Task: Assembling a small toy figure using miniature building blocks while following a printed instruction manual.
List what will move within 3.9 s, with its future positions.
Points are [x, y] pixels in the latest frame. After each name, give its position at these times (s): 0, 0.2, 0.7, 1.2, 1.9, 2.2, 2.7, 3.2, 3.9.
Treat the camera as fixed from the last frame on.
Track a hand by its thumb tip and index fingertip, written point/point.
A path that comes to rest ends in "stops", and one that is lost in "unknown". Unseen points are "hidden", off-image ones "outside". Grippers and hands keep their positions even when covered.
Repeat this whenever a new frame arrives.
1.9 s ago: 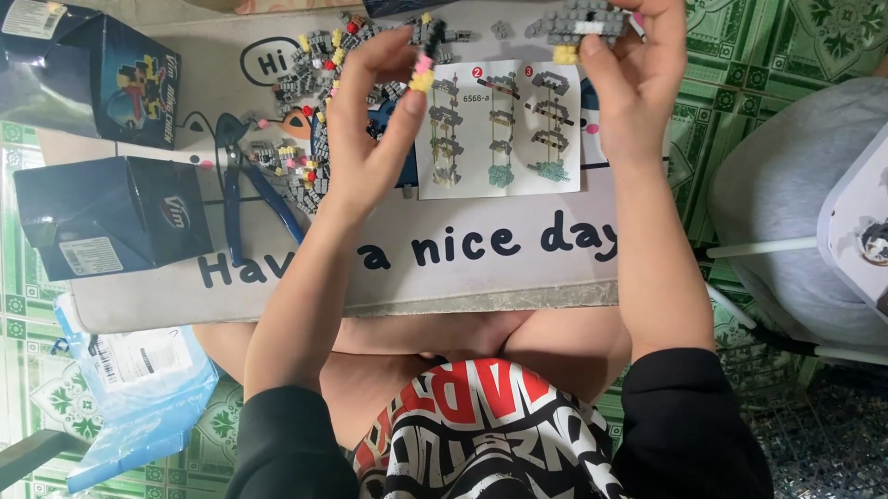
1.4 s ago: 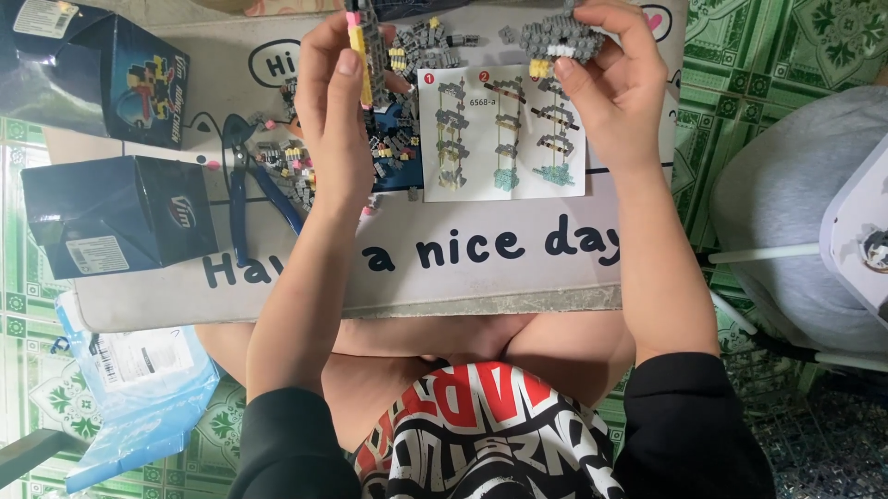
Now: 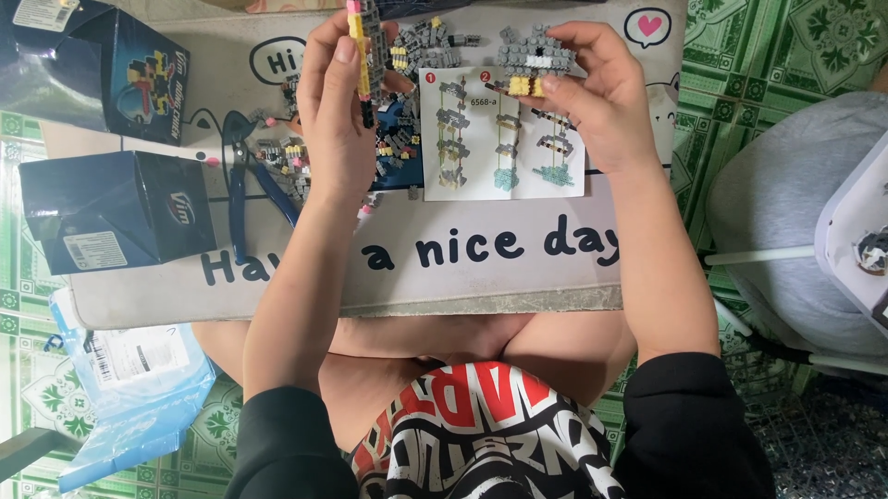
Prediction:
gray block assembly with white stripe and yellow feet: [534, 60] [531, 56] [526, 61] [506, 93] [500, 101] [501, 102] [500, 103] [509, 104] [502, 115]
flat gray block assembly with yellow, pink and black edge: [366, 55] [371, 54] [373, 55] [376, 59] [387, 64] [387, 60] [404, 66] [481, 114] [488, 193]
left hand: [346, 52]/[363, 15] [351, 53]/[369, 16] [353, 54]/[371, 19] [353, 55]/[374, 19] [367, 62]/[384, 26] [367, 56]/[383, 21] [384, 62]/[405, 26] [466, 138]/[473, 86] [488, 205]/[494, 165]
right hand: [546, 87]/[553, 35] [542, 96]/[555, 28] [530, 109]/[544, 33] [518, 134]/[516, 63] [517, 144]/[508, 78] [516, 145]/[506, 78] [516, 145]/[506, 78] [516, 146]/[508, 78] [524, 149]/[507, 89]

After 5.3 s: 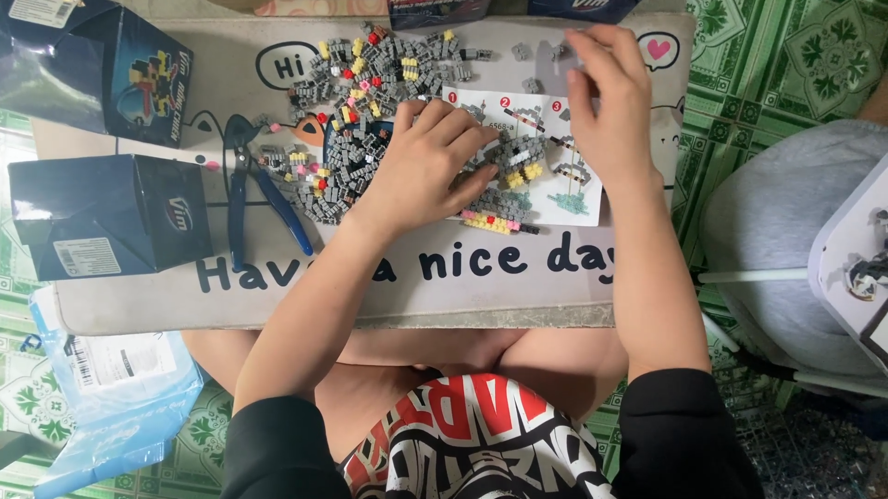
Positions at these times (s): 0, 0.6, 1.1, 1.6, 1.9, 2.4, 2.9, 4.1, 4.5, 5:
printed instruction sheet: [522, 157] [522, 157] [522, 157] [522, 157] [522, 157] [522, 157] [522, 157] [522, 157] [533, 159] [520, 186]
small gray block: [559, 51] [528, 90] [528, 95] [531, 100] [529, 97] [527, 97] [531, 96] [590, 66] [587, 69] [555, 71]
left hand: [489, 169]/[492, 132] [409, 147]/[428, 146] [393, 142]/[402, 146] [387, 155]/[406, 151] [375, 111]/[390, 108] [403, 175]/[402, 193] [361, 239]/[367, 236] [325, 172]/[317, 140] [463, 167]/[480, 144] [471, 191]/[469, 183]
right hand: [574, 74]/[566, 35] [536, 98]/[535, 84] [533, 108]/[529, 94] [536, 102]/[534, 92] [537, 105]/[535, 93] [536, 105]/[535, 93] [539, 104]/[537, 92] [593, 73]/[590, 62] [587, 73]/[591, 64] [564, 78]/[556, 60]

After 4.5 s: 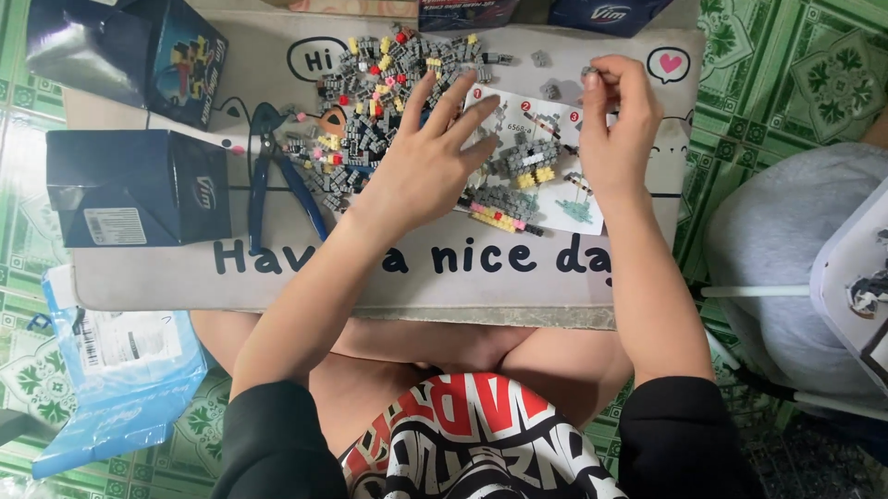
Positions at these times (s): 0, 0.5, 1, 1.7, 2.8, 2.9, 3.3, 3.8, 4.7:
printed instruction sheet: [534, 158] [519, 182] stops
small gray block: [588, 73] [559, 73] [536, 97] [509, 137] [508, 134] [515, 128] [525, 114] stops
left hand: [470, 161]/[486, 140] [477, 183]/[475, 175] [417, 111]/[429, 90] [416, 113]/[427, 92] [398, 127]/[415, 121] [396, 127]/[414, 120] [377, 97]/[390, 101] [382, 94]/[393, 86] [343, 96]/[368, 42]
right hand: [589, 78]/[592, 69] [567, 81]/[561, 64] [544, 106]/[541, 93] [518, 139]/[502, 129] [523, 140]/[506, 121] [520, 145]/[510, 117] [521, 127]/[516, 104] [528, 123]/[527, 100] [530, 120]/[525, 98]

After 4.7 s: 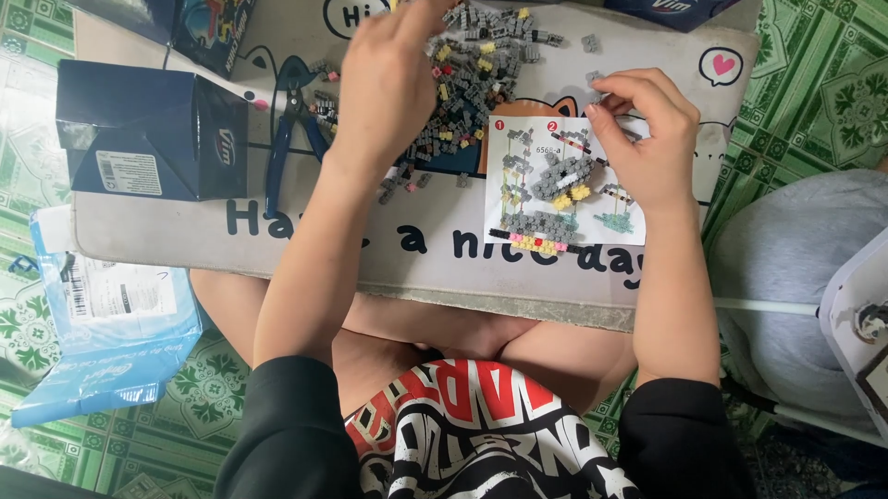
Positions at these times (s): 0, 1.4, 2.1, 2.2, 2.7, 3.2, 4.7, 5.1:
small gray block: [591, 98] [595, 97] [596, 96] [595, 96] [593, 100] [582, 116] [578, 128] [577, 113]
left hand: [405, 52]/outside [415, 96]/[464, 65] [388, 120]/[410, 118] [396, 91]/[421, 87] [376, 140]/[390, 125] [494, 109]/[508, 86] [555, 140]/[592, 111] [553, 136]/[574, 108]
right hand: [592, 110]/[594, 86] [590, 111]/[593, 86] [590, 109]/[591, 85] [591, 108]/[592, 84] [589, 113]/[591, 87] [574, 130]/[590, 102] [566, 152]/[590, 93] [562, 134]/[581, 99]

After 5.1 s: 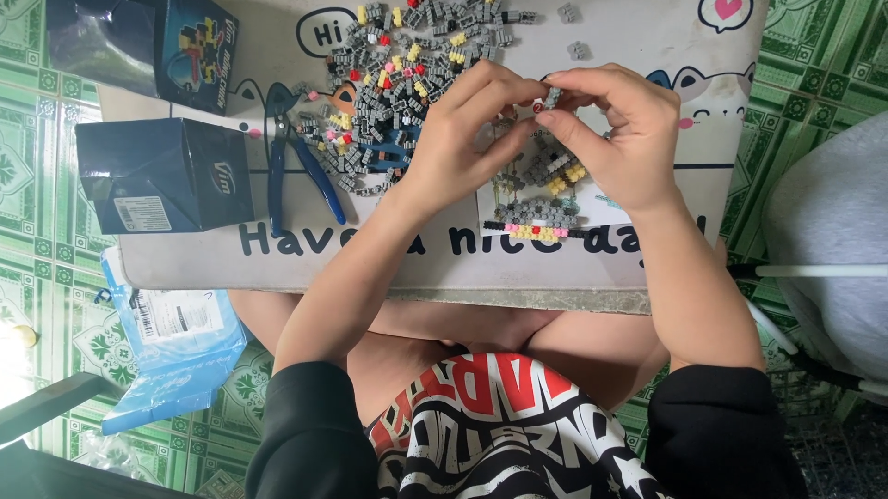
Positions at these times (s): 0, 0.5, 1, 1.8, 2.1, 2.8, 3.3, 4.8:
right hand: [543, 121]/[553, 83] [532, 133]/[551, 88] [549, 113]/[547, 93] [557, 120]/[546, 96] [557, 120]/[549, 97] [557, 117]/[552, 102] [575, 111]/[556, 96] [550, 115]/[553, 89]

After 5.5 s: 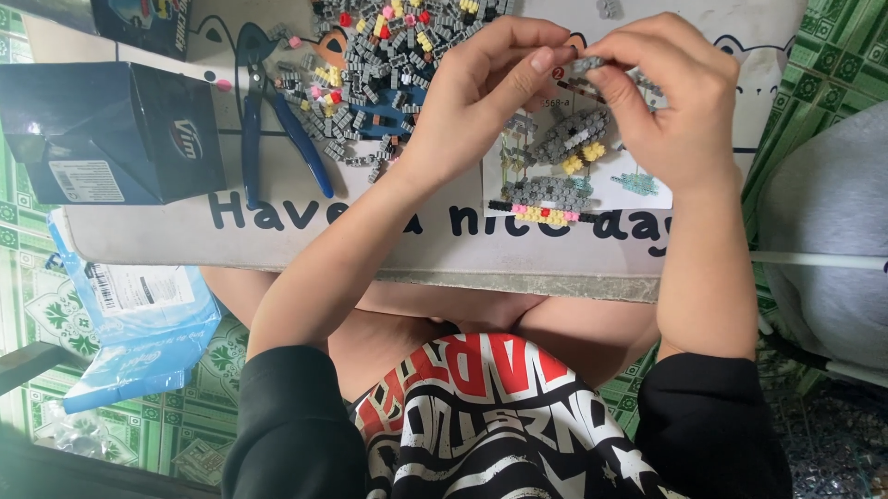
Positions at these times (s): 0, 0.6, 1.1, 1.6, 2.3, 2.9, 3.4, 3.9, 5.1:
small gray block: [587, 67] [578, 99] [585, 100] [582, 107] stops
left hand: [547, 63]/[562, 41] [560, 164]/[558, 91] [520, 131]/[574, 89] [556, 163]/[577, 72] [553, 158]/[565, 106] [557, 157]/[568, 92] stops
right hand: [585, 68]/[591, 50] [597, 107]/[586, 85] [596, 112]/[587, 89] [592, 118]/[595, 90] [591, 126]/[582, 98] [592, 120]/[581, 95] [592, 124]/[583, 98] [597, 129]/[584, 96] [595, 121]/[586, 103]

